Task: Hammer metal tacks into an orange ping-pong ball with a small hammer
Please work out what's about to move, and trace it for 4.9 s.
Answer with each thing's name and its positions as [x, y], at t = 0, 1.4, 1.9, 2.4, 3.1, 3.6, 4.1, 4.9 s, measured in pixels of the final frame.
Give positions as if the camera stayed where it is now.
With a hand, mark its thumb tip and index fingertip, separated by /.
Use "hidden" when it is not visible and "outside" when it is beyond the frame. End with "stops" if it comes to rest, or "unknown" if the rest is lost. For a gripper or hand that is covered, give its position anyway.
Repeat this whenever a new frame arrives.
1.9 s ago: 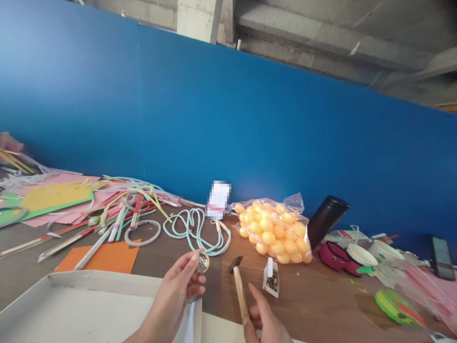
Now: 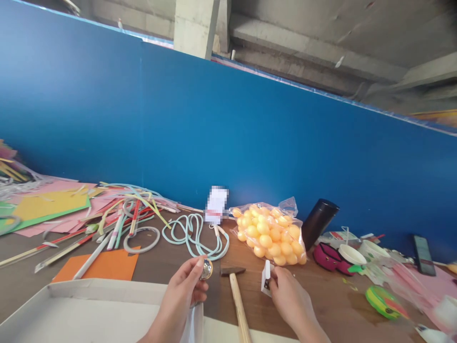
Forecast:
orange ping-pong ball studded with tacks: [206, 270] [215, 275] [217, 279] stops
left hand: [206, 260]/[207, 258] [208, 265]/[219, 262] [211, 270]/[221, 266] [212, 270]/[222, 269] stops
right hand: [274, 277]/[270, 280] [227, 281]/[224, 284] [227, 281]/[224, 283] [228, 281]/[225, 284] stops

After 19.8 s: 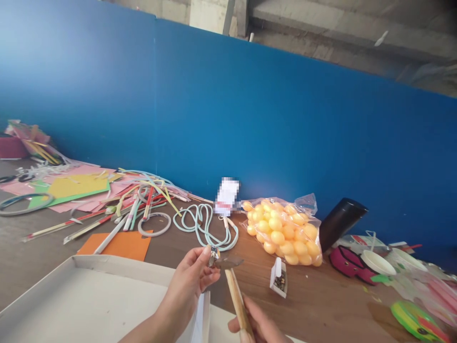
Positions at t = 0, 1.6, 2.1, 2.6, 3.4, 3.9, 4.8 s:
orange ping-pong ball studded with tacks: [213, 256] [213, 257] [221, 266] [222, 268] stops
left hand: [212, 247]/[212, 255] [209, 249]/[211, 257] [222, 255]/[221, 262] [223, 255]/[221, 264] [223, 257]/[222, 266] stops

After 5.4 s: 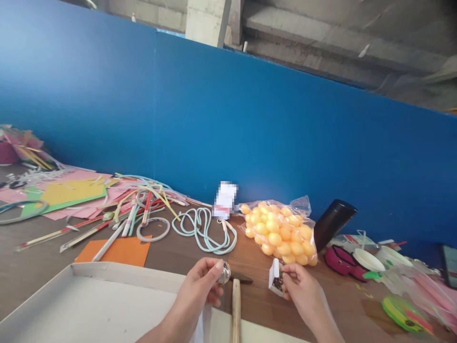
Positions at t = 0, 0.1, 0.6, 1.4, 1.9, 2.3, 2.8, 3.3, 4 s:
orange ping-pong ball studded with tacks: [224, 272] [223, 272] [222, 269] [230, 276] [233, 280] [233, 282] [233, 283] stops
small metal tack: [282, 272] [282, 272] [292, 260] [235, 289] stops
left hand: [224, 260]/[223, 269] [224, 260]/[223, 269] [220, 259]/[222, 268] [225, 269]/[233, 263] [229, 275]/[236, 269] [229, 275]/[237, 270] [229, 276]/[237, 272] [229, 276]/[239, 274] [232, 277]/[240, 275]
right hand: [286, 272]/[282, 271] [284, 272]/[281, 271] [293, 262]/[294, 262] [238, 290]/[237, 295] [243, 287]/[242, 292] [242, 288]/[242, 293] stops

